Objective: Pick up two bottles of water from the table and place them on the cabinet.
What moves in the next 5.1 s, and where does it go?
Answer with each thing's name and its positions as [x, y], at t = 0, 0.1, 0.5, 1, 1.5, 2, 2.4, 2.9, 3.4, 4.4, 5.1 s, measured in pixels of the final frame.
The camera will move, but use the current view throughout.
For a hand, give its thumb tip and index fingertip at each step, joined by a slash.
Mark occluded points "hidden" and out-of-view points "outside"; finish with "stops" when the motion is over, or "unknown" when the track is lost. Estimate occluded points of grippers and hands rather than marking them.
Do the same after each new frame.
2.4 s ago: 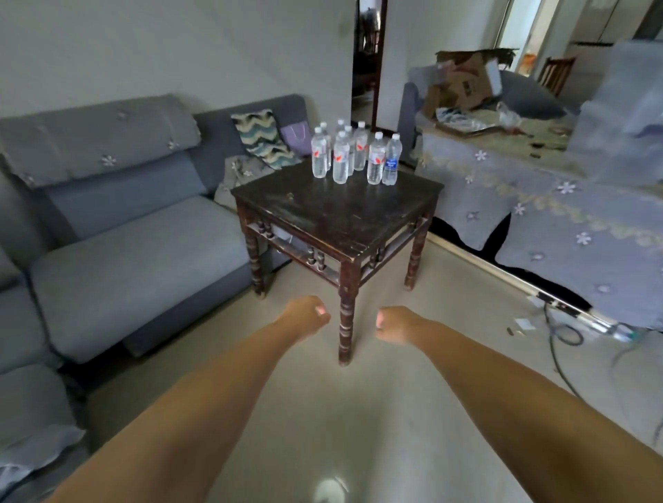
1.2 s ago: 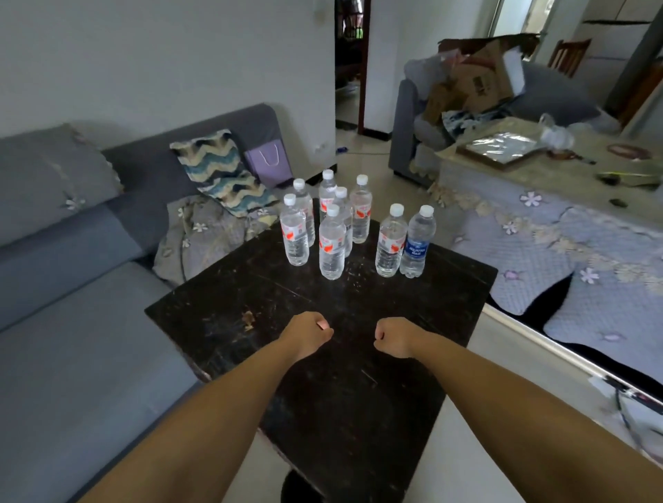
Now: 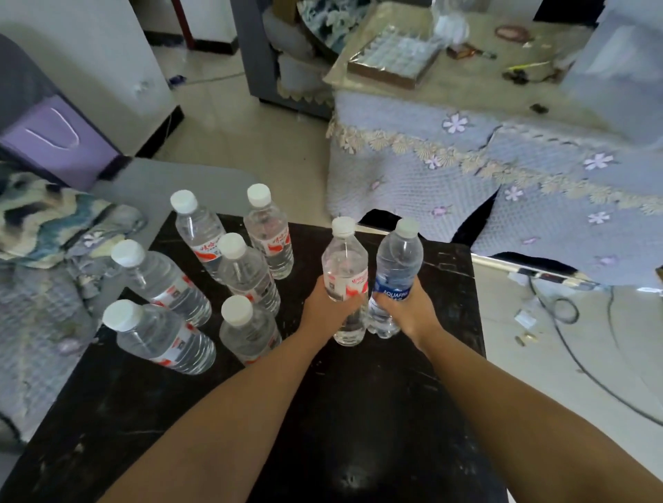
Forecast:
red-label water bottle: [346, 280] [350, 292] [459, 382] outside hidden hidden hidden hidden hidden hidden hidden
blue-label water bottle: [395, 278] [406, 297] [559, 414] outside hidden hidden hidden hidden hidden hidden hidden
left hand: [364, 297]/[339, 275] [369, 306]/[350, 285] [491, 412]/[466, 372] outside unknown
right hand: [374, 297]/[390, 277] [385, 312]/[403, 291] [521, 404]/[539, 392] outside unknown

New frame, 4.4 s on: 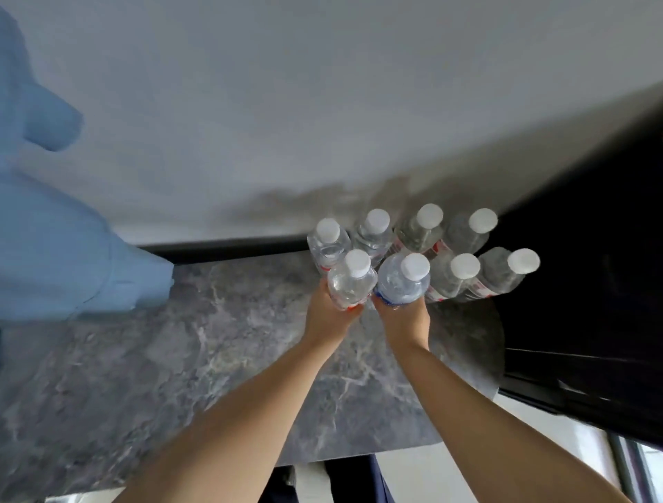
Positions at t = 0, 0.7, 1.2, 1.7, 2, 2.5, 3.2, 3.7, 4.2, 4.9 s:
left hand: [369, 303]/[352, 274] [362, 314]/[353, 284] [267, 394]/[247, 346] outside unknown
right hand: [372, 293]/[398, 276] [378, 295]/[409, 272] [363, 388]/[363, 347] outside outside unknown

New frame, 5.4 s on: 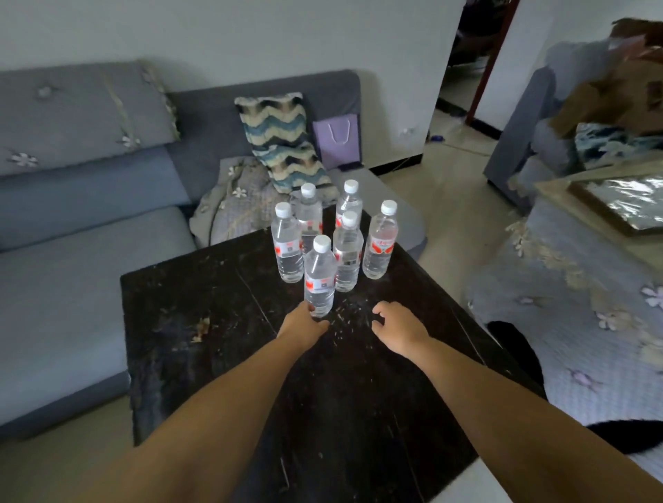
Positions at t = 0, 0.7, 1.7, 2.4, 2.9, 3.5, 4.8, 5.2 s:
red-label water bottle: [320, 278] [328, 275] [402, 336] outside hidden hidden hidden hidden
red-label water bottle: [347, 252] [345, 245] [463, 340] outside hidden hidden hidden hidden
left hand: [328, 323]/[315, 313] [341, 293]/[318, 272] [418, 341]/[410, 346] outside unknown
right hand: [373, 318]/[374, 306] [336, 262]/[344, 253] [436, 341]/[451, 328] outside unknown

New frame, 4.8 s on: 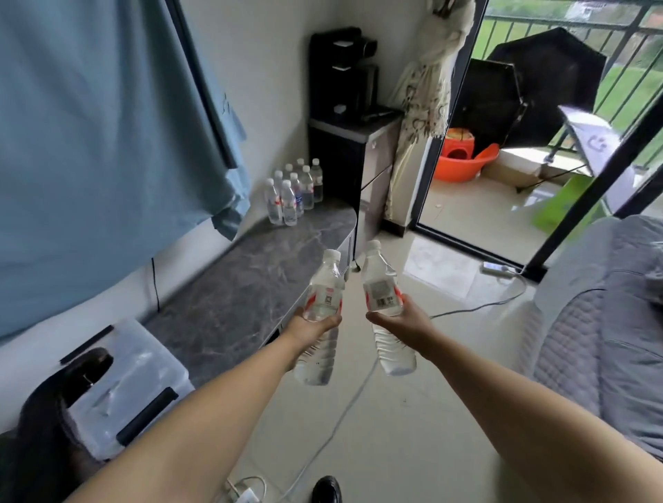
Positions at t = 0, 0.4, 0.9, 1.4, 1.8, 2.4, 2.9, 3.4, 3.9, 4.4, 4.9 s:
red-label water bottle: [320, 316] [323, 239] [347, 176] [336, 163] [325, 171] [319, 181] [321, 176] [321, 176] [321, 176] hidden hidden
red-label water bottle: [386, 308] [376, 225] [382, 160] [362, 147] [339, 157] [329, 174] [330, 168] [330, 168] [330, 168] hidden hidden
left hand: [344, 316]/[329, 313] [339, 244]/[329, 249] [356, 186]/[349, 188] [346, 174]/[336, 179] [333, 187]/[321, 187] [326, 194]/[316, 194] [328, 192]/[308, 195] [319, 185]/[309, 187] [333, 225]/[322, 233] [412, 340]/[404, 361] outside
right hand: [364, 315]/[379, 304] [360, 242]/[373, 240] [369, 180]/[376, 182] [358, 172]/[363, 165] [338, 183]/[341, 176] [326, 194]/[330, 189] [334, 191]/[336, 184] [336, 174]/[332, 179] [327, 208]/[315, 215] [367, 302]/[356, 318] [331, 498]/outside

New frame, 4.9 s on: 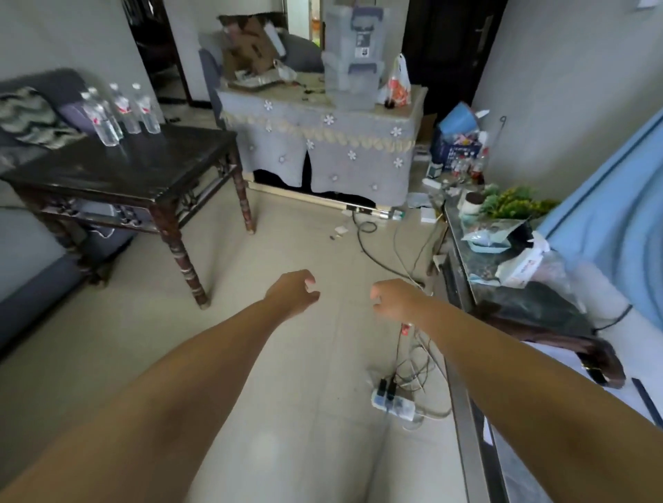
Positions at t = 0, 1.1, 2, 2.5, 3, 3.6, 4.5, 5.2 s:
red-label water bottle: [125, 110] [125, 110] [125, 110] [125, 110] [125, 110] [125, 112] [153, 127] [241, 131]
red-label water bottle: [147, 110] [147, 110] [147, 110] [147, 110] [147, 110] [148, 113] [181, 119] [264, 126]
left hand: [317, 292]/[313, 282] [223, 165]/[219, 166] [171, 128]/[168, 132] [150, 118]/[147, 122] [140, 117]/[130, 120] [136, 111]/[122, 116] [159, 123]/[155, 128] [246, 132]/[246, 133]
right hand: [377, 305]/[376, 298] [256, 163]/[255, 162] [195, 122]/[195, 124] [173, 115]/[174, 118] [152, 120]/[158, 115] [146, 121]/[148, 116] [176, 123]/[184, 123] [256, 129]/[269, 134]

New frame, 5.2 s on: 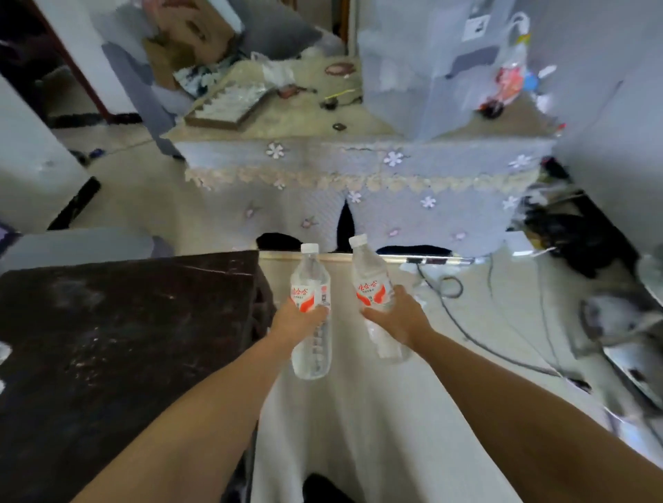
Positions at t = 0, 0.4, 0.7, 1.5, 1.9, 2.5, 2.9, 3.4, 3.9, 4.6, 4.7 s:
red-label water bottle: [311, 311] [548, 372] outside outside hidden hidden hidden hidden hidden hidden hidden
red-label water bottle: [376, 298] outside outside hidden hidden hidden hidden hidden hidden hidden hidden
left hand: [324, 309]/[317, 304] [583, 381]/[539, 360] outside unknown
right hand: [356, 308]/[379, 298] [633, 415]/[662, 413] outside unknown

